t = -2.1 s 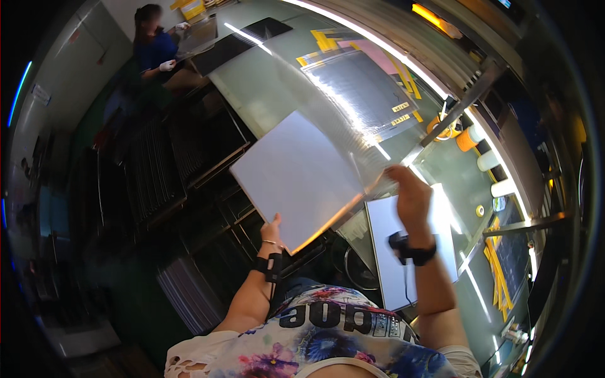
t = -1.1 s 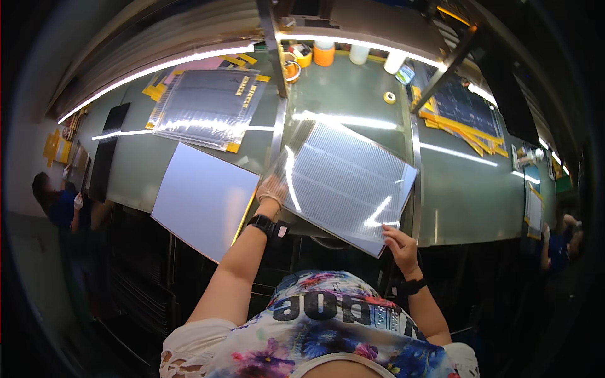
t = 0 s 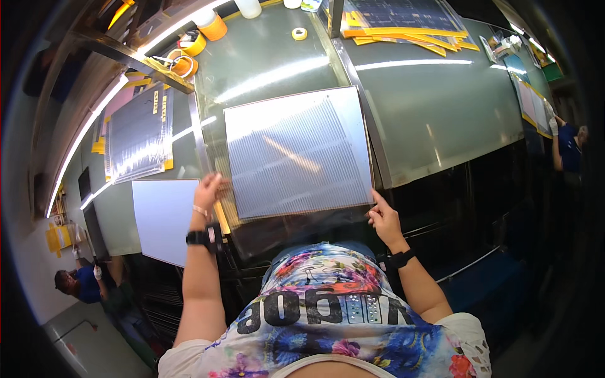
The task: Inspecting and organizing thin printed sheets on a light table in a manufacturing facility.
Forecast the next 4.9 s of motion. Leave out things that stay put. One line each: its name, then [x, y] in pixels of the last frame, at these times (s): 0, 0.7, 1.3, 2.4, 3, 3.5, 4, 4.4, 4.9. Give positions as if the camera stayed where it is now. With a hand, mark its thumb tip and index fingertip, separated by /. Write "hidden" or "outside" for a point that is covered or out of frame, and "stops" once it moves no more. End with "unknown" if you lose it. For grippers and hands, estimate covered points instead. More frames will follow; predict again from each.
squarish clear film with fine printed grid: [288, 170] [293, 154] [293, 153] [302, 155] [301, 152] [295, 153] [302, 150] stops
left hand: [220, 175]/[223, 178] [213, 137]/[219, 136] [212, 141]/[217, 140] [237, 126]/[233, 129] [235, 126]/[234, 111] [242, 124]/[230, 114] [243, 126]/[230, 114] [250, 125]/[229, 114] [257, 194]/[231, 190]
right hand: [375, 212]/[372, 194] [376, 199]/[380, 201] [376, 198]/[379, 201] [380, 202]/[385, 204] [381, 202]/[386, 203] [373, 185]/[375, 166] [356, 116]/[357, 87] [367, 135]/[367, 107] [382, 191]/[385, 165]

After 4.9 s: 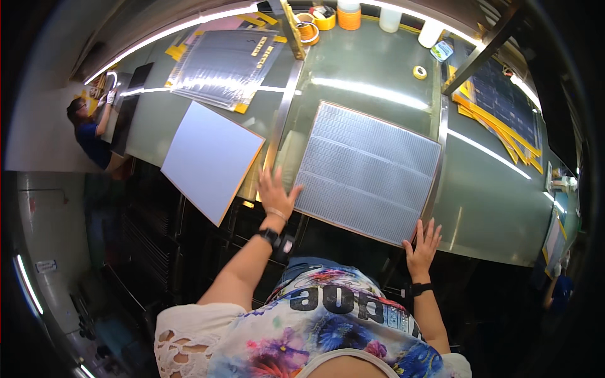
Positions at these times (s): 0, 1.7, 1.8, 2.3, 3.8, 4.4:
squarish pale blue copper-edged panel: [212, 159] [212, 159] [212, 159] [212, 159] [165, 288] [219, 270]
squarish pale blue copper-edged panel: [369, 174] [365, 190] [364, 187] outside hidden hidden
squarish clear film with fine printed grid: [369, 174] [365, 190] [363, 187] outside hidden hidden
left hand: [303, 184]/[282, 167] [299, 194]/[296, 200] [287, 197]/[287, 205] [138, 183]/[147, 170] [189, 299]/[194, 292] [238, 282]/[242, 280]
right hand: [406, 243]/[422, 223] [419, 246]/[415, 234] [423, 250]/[420, 233] [423, 91]/[412, 48] [268, 195]/[265, 189] [280, 229]/[278, 218]

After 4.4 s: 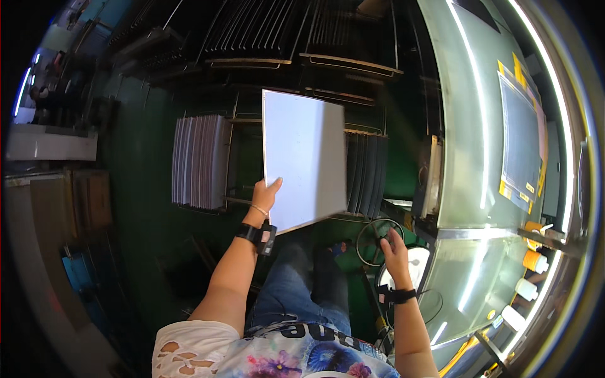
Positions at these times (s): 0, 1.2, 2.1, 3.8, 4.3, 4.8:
squarish pale blue copper-edged panel: [302, 159] [259, 154] [254, 161] hidden hidden hidden
left hand: [280, 179]/[279, 180] [263, 281]/[269, 282] [269, 281]/[275, 282] [253, 234]/[251, 240] [224, 214]/[220, 219] [193, 183]/[192, 184]
right hand: [385, 240]/[392, 230] [268, 174]/[274, 175] [260, 178]/[263, 182] [546, 211]/[550, 203] [490, 186]/[480, 172] [385, 186]/[370, 186]

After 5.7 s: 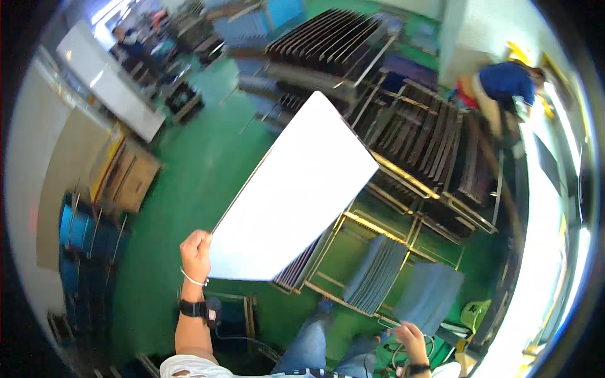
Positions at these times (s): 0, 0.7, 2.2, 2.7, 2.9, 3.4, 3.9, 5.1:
long pale blue copper-edged panel: [288, 194] [538, 323] outside stops
long pale blue copper-edged panel: [284, 189] hidden [516, 300] [513, 295] [513, 294] [511, 277] [509, 286] [525, 303]
long clear film with faint dot pattern: hidden hidden [511, 295] [519, 299] [528, 299] hidden hidden outside
left hand: [210, 235]/[207, 242] [498, 325]/[491, 331] [481, 315]/[475, 317] [496, 296]/[484, 305] [497, 290]/[486, 299] [483, 288]/[466, 294] [492, 291]/[480, 289] [501, 356]/[498, 355]
right hand: [406, 330]/[403, 325] outside/[484, 372] [471, 344]/[481, 342] [501, 334]/[499, 334] [512, 331]/[509, 331] unknown

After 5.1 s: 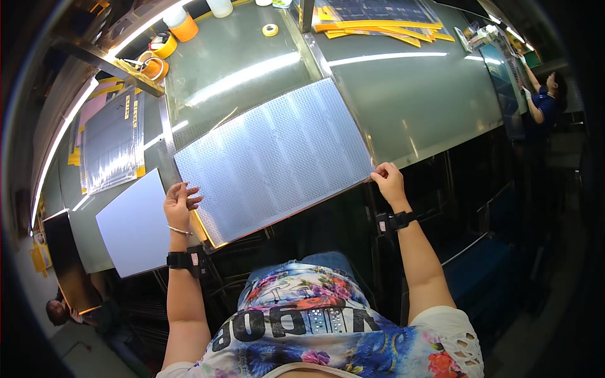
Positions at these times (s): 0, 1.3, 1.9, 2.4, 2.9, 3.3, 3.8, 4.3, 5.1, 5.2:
long pale blue copper-edged panel: [274, 161] [274, 161] [274, 161] [274, 161] [274, 161] [274, 161] [249, 168] [293, 137] [272, 148] [272, 148]
long pale blue copper-edged panel: [134, 225] [134, 225] [134, 225] [134, 225] [134, 225] [134, 225] [134, 225] [147, 215] [101, 257] [125, 257]
long clear film with faint dot pattern: [272, 163] [273, 162] [273, 165] [273, 165] [273, 165] [273, 165] [257, 162] hidden hidden hidden
long clear film with dark banded pattern: hidden hidden hidden hidden hidden hidden hidden hidden [98, 271] [122, 268]
left hand: [182, 186]/[186, 184] [188, 171]/[174, 156] [189, 168]/[177, 157] [195, 165]/[178, 155] [199, 178]/[176, 173] [225, 241]/[219, 250] [180, 247]/[192, 244] [176, 234]/[183, 231] [147, 291]/[148, 262] [147, 293]/[142, 264]
right hand: [374, 174]/[379, 173] [381, 177]/[388, 175] [358, 132]/[349, 110] [342, 95]/[335, 79] [384, 187]/[378, 166] [362, 207]/[350, 180] [359, 157]/[342, 151] [329, 67]/[322, 58] [151, 256]/[139, 254] [174, 261]/[159, 267]

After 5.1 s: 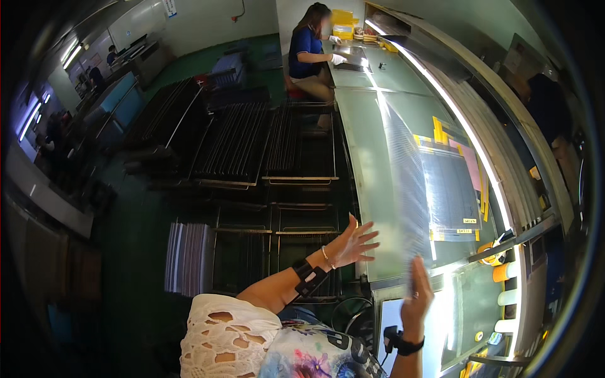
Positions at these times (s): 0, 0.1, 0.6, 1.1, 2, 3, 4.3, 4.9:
long pale blue copper-edged panel: [406, 189] [390, 209] [369, 218] [372, 216] [391, 225] stops
long clear film with dark banded pattern: [406, 189] [389, 209] [375, 214] [452, 223] [412, 350] stops
left hand: [354, 219]/[377, 232] [352, 217]/[381, 229] [344, 238]/[360, 246] [335, 231]/[331, 228] [423, 288]/[419, 290] [430, 284]/[427, 283] [430, 292]/[441, 282] [387, 297]/[400, 281]
right hand: [412, 278]/[416, 265] [386, 279]/[385, 262] [379, 272]/[374, 276] [486, 311]/[490, 302] outside outside outside outside

